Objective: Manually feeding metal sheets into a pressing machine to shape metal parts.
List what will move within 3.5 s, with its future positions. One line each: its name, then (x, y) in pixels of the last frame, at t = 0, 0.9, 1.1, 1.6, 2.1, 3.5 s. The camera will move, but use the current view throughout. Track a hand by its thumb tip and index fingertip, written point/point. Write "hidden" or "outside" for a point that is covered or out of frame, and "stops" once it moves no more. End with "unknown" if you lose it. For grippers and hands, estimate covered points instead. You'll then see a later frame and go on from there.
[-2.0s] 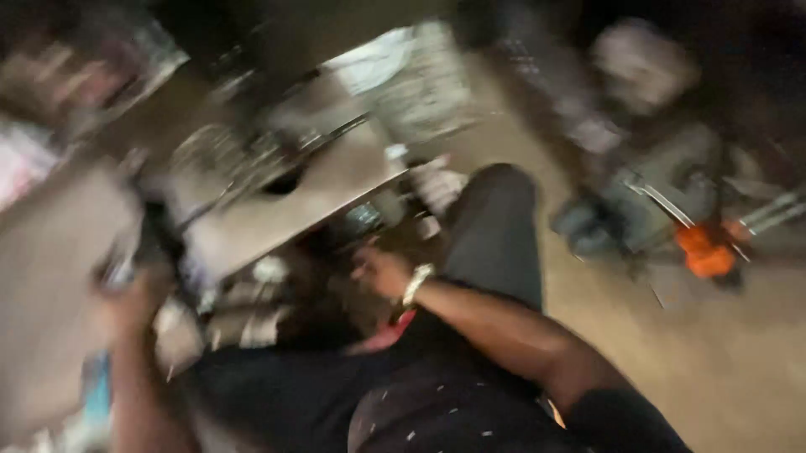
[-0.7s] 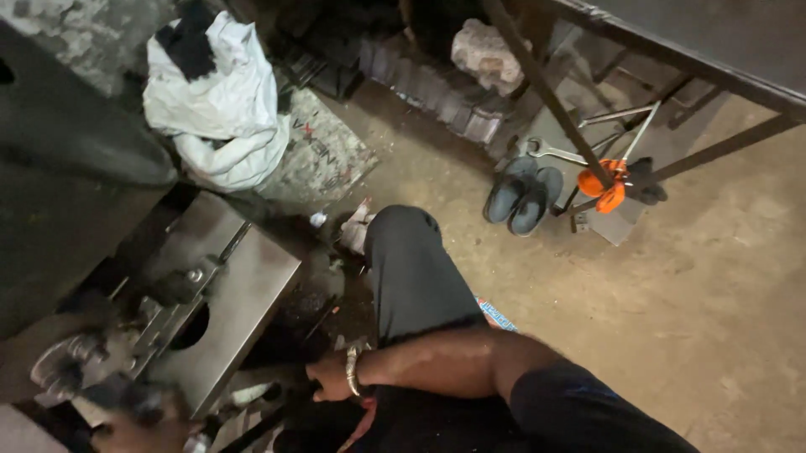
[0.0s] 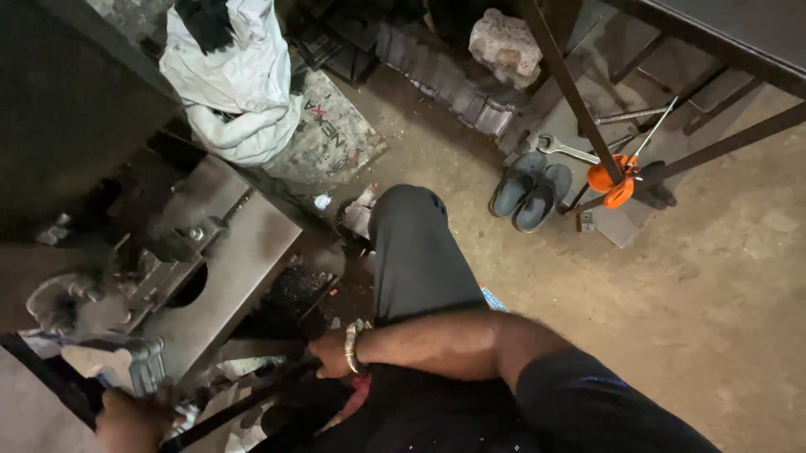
stack of flat metal blanks: (126, 372) hidden hidden (66, 350) (51, 288) (129, 288)
right hand: (321, 375)/(320, 354) (327, 356)/(305, 343) (332, 351)/(315, 336) (346, 345)/(338, 329) (338, 364)/(335, 348) (256, 205)/(282, 180)

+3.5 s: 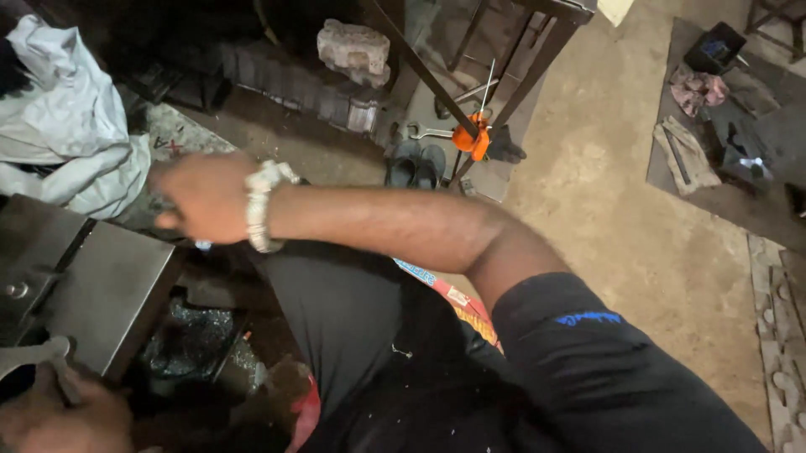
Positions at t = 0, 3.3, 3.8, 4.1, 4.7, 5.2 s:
stack of flat metal blanks: (38, 371) hidden outside stops
flat notched metal plate: hidden (165, 322) (162, 323) (144, 317) (139, 265) (157, 259)
right hand: (169, 217)/(189, 190) (169, 333)/(177, 327) (162, 332)/(181, 328) (132, 324)/(155, 323) (149, 250)/(156, 261) (155, 241)/(170, 250)

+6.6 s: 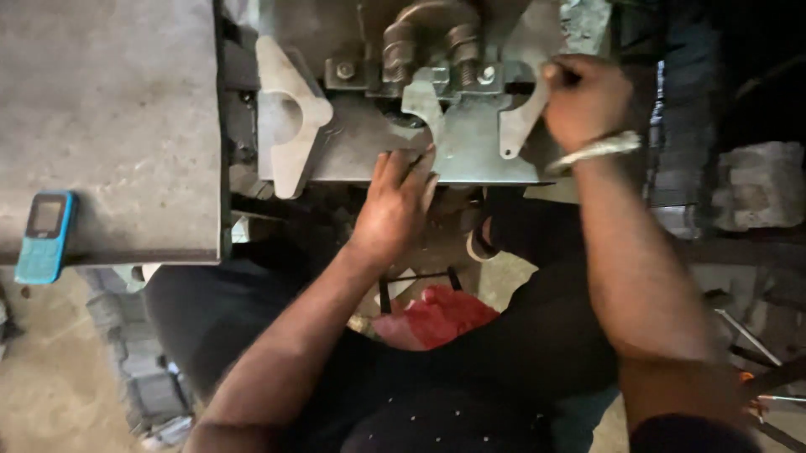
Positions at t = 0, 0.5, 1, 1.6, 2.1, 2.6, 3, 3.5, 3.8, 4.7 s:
flat notched metal plate: (435, 128) (430, 136) (454, 178) (438, 178) (440, 150) (440, 158) (510, 157) (526, 95) (521, 100) (521, 100)
flat notched metal plate: hidden hidden hidden hidden hidden (362, 139) (440, 137) (437, 127) (435, 124) (443, 135)
left hand: (435, 185)/(433, 152) (440, 185)/(438, 151) (348, 152)/(331, 118) (341, 167)/(327, 136) (331, 164)/(320, 131) (360, 178)/(357, 140) (440, 185)/(442, 156) (438, 179)/(435, 145) (437, 172)/(433, 137) (341, 147)/(323, 119)
right hand: (547, 72)/(553, 66) (477, 154)/(460, 121) (463, 154)/(454, 169) (451, 165)/(439, 176) (459, 116)/(449, 129) (457, 122)/(447, 132) (529, 138)/(523, 137) (542, 68)/(545, 60) (549, 66)/(556, 46) (457, 110)/(449, 126)

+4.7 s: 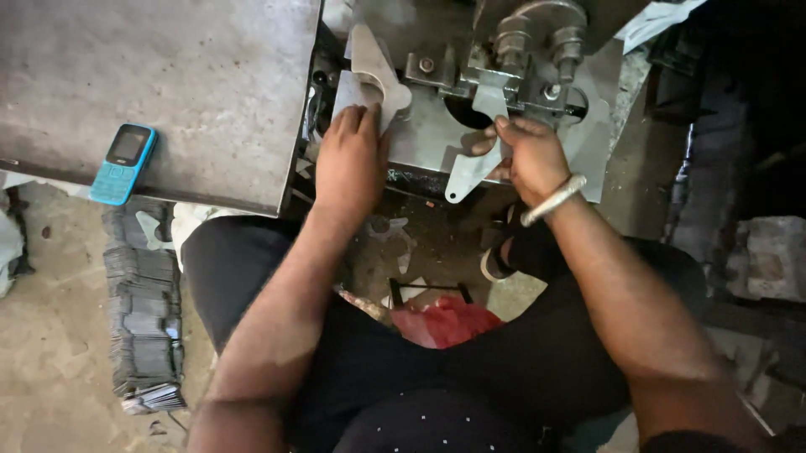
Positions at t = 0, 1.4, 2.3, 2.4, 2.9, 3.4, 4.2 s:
flat notched metal plate: (489, 138) (564, 109) (571, 105) (571, 105) (571, 105) (571, 105) hidden
flat notched metal plate: hidden (497, 118) (459, 147) (470, 151) (474, 131) (474, 153) (578, 104)
flat notched metal plate: hidden hidden hidden hidden hidden (475, 105) (501, 105)
left hand: (385, 136)/(373, 106) (475, 175)/(479, 143) (437, 149)/(428, 110) (397, 130)/(386, 99) (374, 127)/(370, 101) (446, 179)/(458, 147) (476, 170)/(481, 134)
right hand: (499, 119)/(488, 134) (580, 94)/(592, 84) (480, 165)/(474, 157) (482, 146)/(475, 154) (488, 115)/(479, 129) (492, 125)/(487, 127) (577, 100)/(591, 89)

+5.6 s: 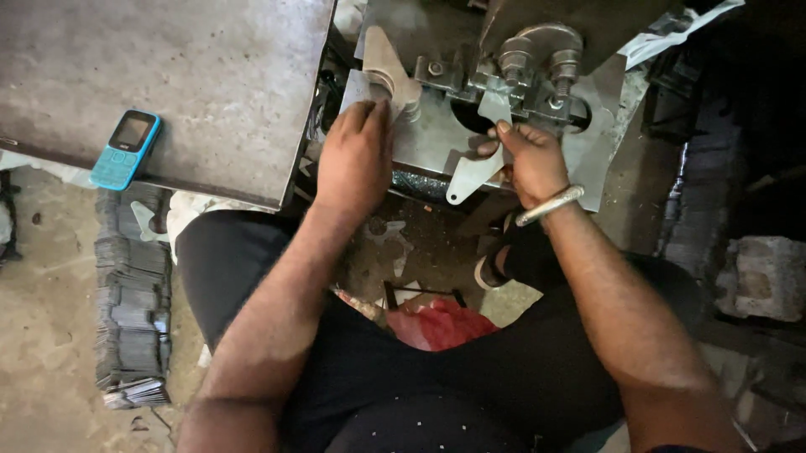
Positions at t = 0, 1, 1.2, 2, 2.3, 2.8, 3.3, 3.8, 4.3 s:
flat notched metal plate: (491, 146) (580, 107) (588, 119) (588, 119) (588, 119) (588, 119) hidden hidden hidden
flat notched metal plate: hidden (494, 122) (492, 123) (477, 165) (490, 145) (486, 140) (566, 145) (579, 114) (579, 114)
flat notched metal plate: hidden hidden hidden hidden hidden (429, 96) (490, 120) (491, 135) (492, 120)
left hand: (389, 134)/(383, 102) (476, 175)/(478, 141) (476, 176)/(478, 141) (422, 143)/(416, 108) (384, 137)/(374, 108) (418, 142)/(412, 109) (479, 170)/(486, 140) (473, 181)/(483, 150) (482, 177)/(486, 149)
right hand: (502, 126)/(493, 136) (591, 95)/(596, 89) (594, 100)/(606, 93) (486, 163)/(479, 164) (496, 117)/(485, 130) (493, 113)/(482, 127) (582, 143)/(579, 139) (591, 103)/(606, 96) (495, 169)/(486, 130)

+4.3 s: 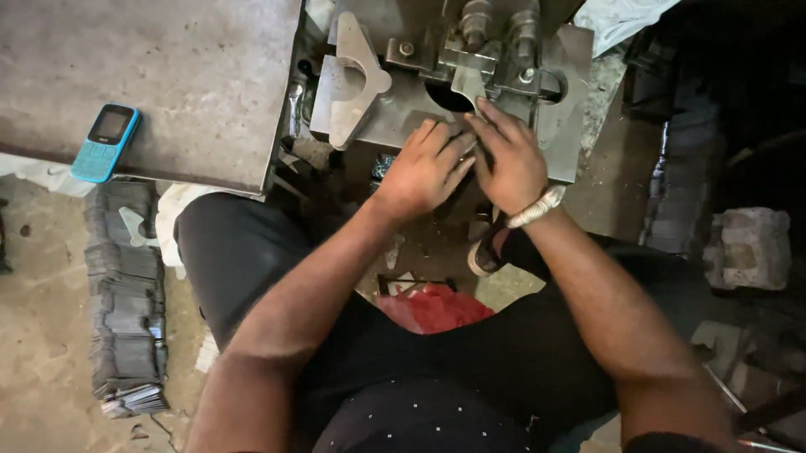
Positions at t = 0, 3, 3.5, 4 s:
flat notched metal plate: hidden hidden (527, 106) (511, 166)
left hand: (467, 164)/(471, 136) (439, 125)/(432, 93) (376, 124)/(375, 105) (465, 185)/(478, 157)

